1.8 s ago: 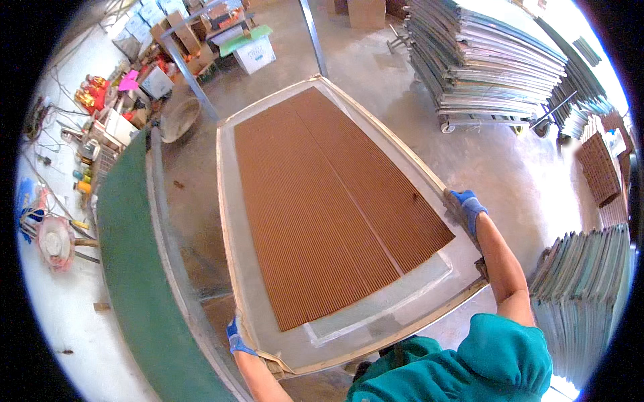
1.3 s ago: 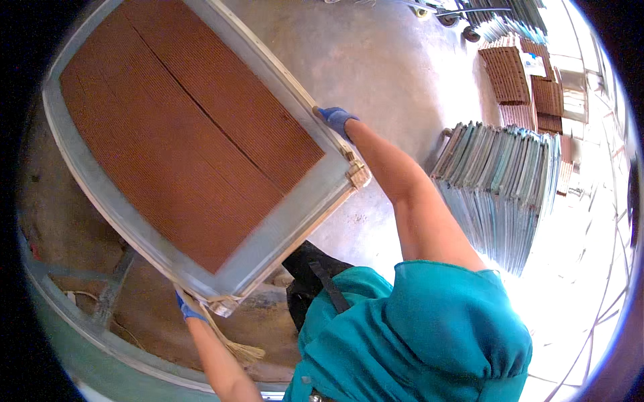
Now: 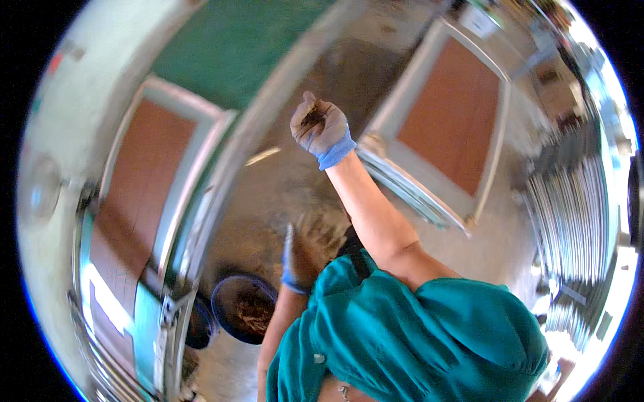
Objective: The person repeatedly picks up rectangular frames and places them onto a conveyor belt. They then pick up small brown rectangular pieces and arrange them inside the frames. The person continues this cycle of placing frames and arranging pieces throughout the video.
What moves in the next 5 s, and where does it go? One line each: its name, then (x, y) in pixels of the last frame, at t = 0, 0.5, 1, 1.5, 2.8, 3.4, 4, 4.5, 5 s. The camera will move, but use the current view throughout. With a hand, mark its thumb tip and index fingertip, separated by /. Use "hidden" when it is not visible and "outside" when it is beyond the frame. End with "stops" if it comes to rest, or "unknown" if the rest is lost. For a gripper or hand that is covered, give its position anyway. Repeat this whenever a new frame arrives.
pink-edged mesh tray with brown ribbed sheet: (141, 186) (141, 186) (141, 186) (141, 186) (141, 186) (141, 186) (141, 186) (141, 186) (211, 88)
small clump of brown scraps: (314, 114) (122, 254) hidden hidden hidden hidden hidden hidden hidden
bunch of brown ribbed offcuts: hidden (102, 305) (102, 305) (102, 305) (107, 289) (155, 358) hidden hidden hidden
left hand: (288, 224)/(314, 213) (191, 271)/(200, 263) (192, 367)/(188, 357) (210, 371)/(208, 364) (145, 301)/(157, 297) (182, 367)/(184, 356) (171, 311)/(173, 306) (123, 176)/(116, 172) (120, 150)/(123, 155)
right hand: (318, 105)/(318, 102) (115, 242)/(109, 243) (177, 354)/(176, 354) (175, 310)/(178, 308) (132, 292)/(131, 282) (171, 359)/(171, 355) (202, 240)/(209, 237) (209, 210)/(205, 223) (210, 194)/(217, 201)

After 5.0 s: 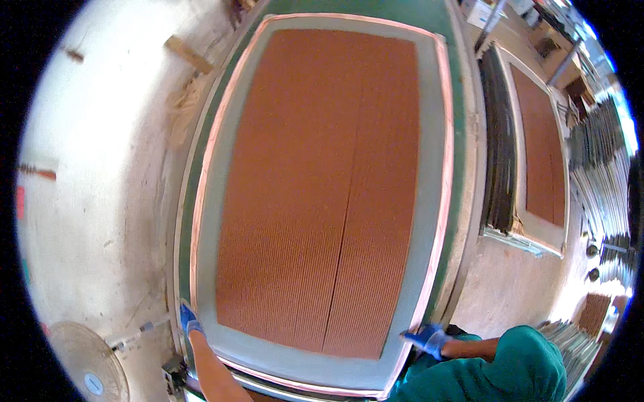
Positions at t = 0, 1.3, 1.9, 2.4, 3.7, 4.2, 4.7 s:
pink-edged mesh tray with brown ribbed sheet: (322, 191) (545, 260) (577, 155) (552, 148) (540, 149) stops
left hand: (182, 299)/(184, 299) (440, 394)/(432, 375) (552, 161)/(540, 161) (520, 182)/(514, 187) unknown
right hand: (405, 336)/(407, 335) (578, 262)/(570, 265) (600, 204)/(598, 211) (575, 212)/(570, 221) (501, 285)/(499, 278) (432, 341)/(435, 333) (418, 365)/(417, 354)

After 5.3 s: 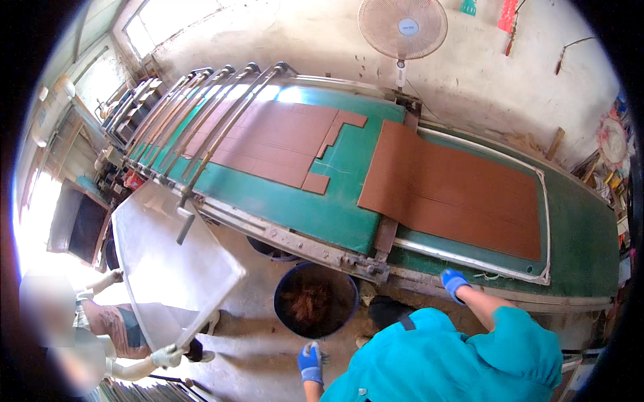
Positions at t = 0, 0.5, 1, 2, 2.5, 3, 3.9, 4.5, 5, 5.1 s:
white-edged greenish mesh tray with brown ribbed sheet: (468, 201) (468, 201) (468, 201) (468, 201) (468, 201) (468, 201) (557, 237) (551, 326) (556, 401) hidden
bunch of brown ribbed offcuts: (329, 141) (329, 141) (358, 92) (306, 269) hidden hidden hidden hidden hidden hidden
left hand: (314, 342)/(319, 343) (313, 219)/(314, 223) (330, 211)/(327, 216) (272, 299)/(260, 297) (371, 261)/(371, 257) (438, 153)/(433, 148) (496, 160)/(491, 167) (482, 234)/(478, 233) (537, 294)/(531, 298) (547, 312)/(541, 314)
right hand: (441, 274)/(443, 275) (334, 163)/(342, 149) (354, 132)/(359, 124) (299, 288)/(294, 272) (427, 300)/(429, 303) (444, 265)/(430, 270) (539, 319)/(528, 319) (508, 396)/(497, 394) outside outside

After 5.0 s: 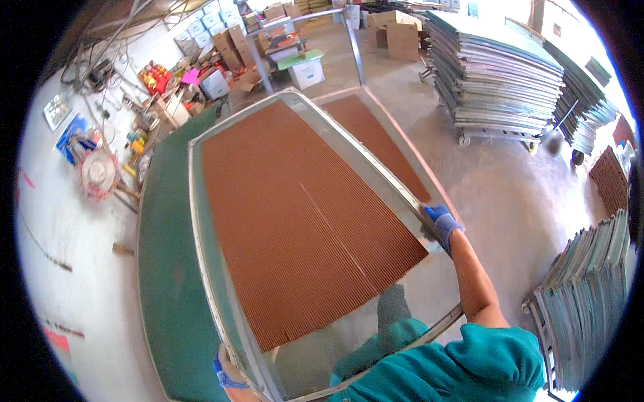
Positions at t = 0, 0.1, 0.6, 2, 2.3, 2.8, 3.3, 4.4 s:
white-edged greenish mesh tray with brown ribbed sheet: (304, 233) (317, 204) (362, 159) (348, 163) stops
left hand: (223, 348)/(233, 344) (231, 307)/(240, 306) (281, 212)/(285, 216) outside unknown
right hand: (422, 203)/(421, 217) (432, 179)/(431, 192) (443, 139)/(443, 149) (333, 308)/(336, 303) (321, 337)/(325, 330) (298, 388)/(302, 380) outside/(301, 398) outside

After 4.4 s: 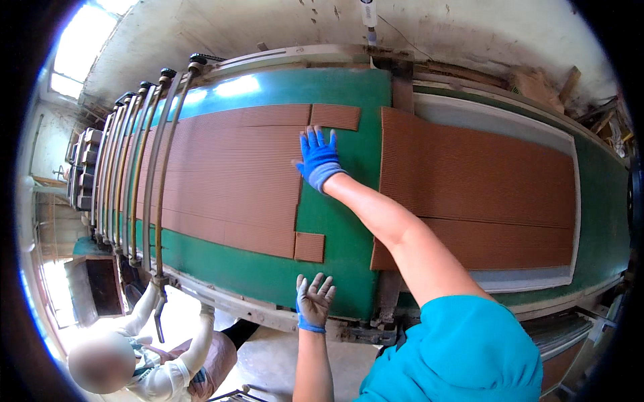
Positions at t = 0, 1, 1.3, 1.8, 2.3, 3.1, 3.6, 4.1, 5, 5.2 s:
pale gray mesh tray with brown ribbed sheet: (488, 199) (488, 199) (488, 199) (488, 199) (488, 199) (566, 208) (583, 295) (557, 370) outside (537, 398)
bunch of brown ribbed offcuts: (318, 151) (348, 304) (298, 380) hidden hidden hidden hidden hidden hidden hidden
left hand: (304, 283)/(303, 275) (338, 306)/(347, 292) (300, 383)/(287, 371) (348, 337)/(350, 328) (471, 162)/(464, 145) (474, 99)/(469, 96) (549, 192)/(539, 200) (545, 288)/(538, 286) (562, 350)/(556, 351) (545, 344)/(539, 346)
right hand: (302, 164)/(308, 138) (349, 314)/(352, 297) (313, 379)/(302, 370) (441, 331)/(442, 330) (471, 297)/(468, 303) (526, 300)/(516, 301) (542, 360)/(538, 357) outside outside outside

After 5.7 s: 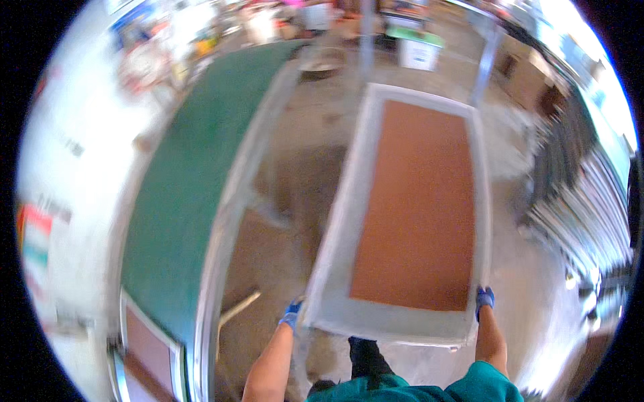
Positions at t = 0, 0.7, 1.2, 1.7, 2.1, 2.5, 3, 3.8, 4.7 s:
pale gray mesh tray with brown ribbed sheet: (415, 209) (402, 211) (402, 211) hidden hidden hidden hidden hidden hidden
left hand: (305, 301)/(310, 303) outside outside outside outside outside outside outside outside
right hand: (478, 287)/(483, 286) (332, 345)/(339, 339) (217, 342)/(220, 337) (204, 372)/(205, 368) outside outside (167, 390)/(169, 387) outside outside

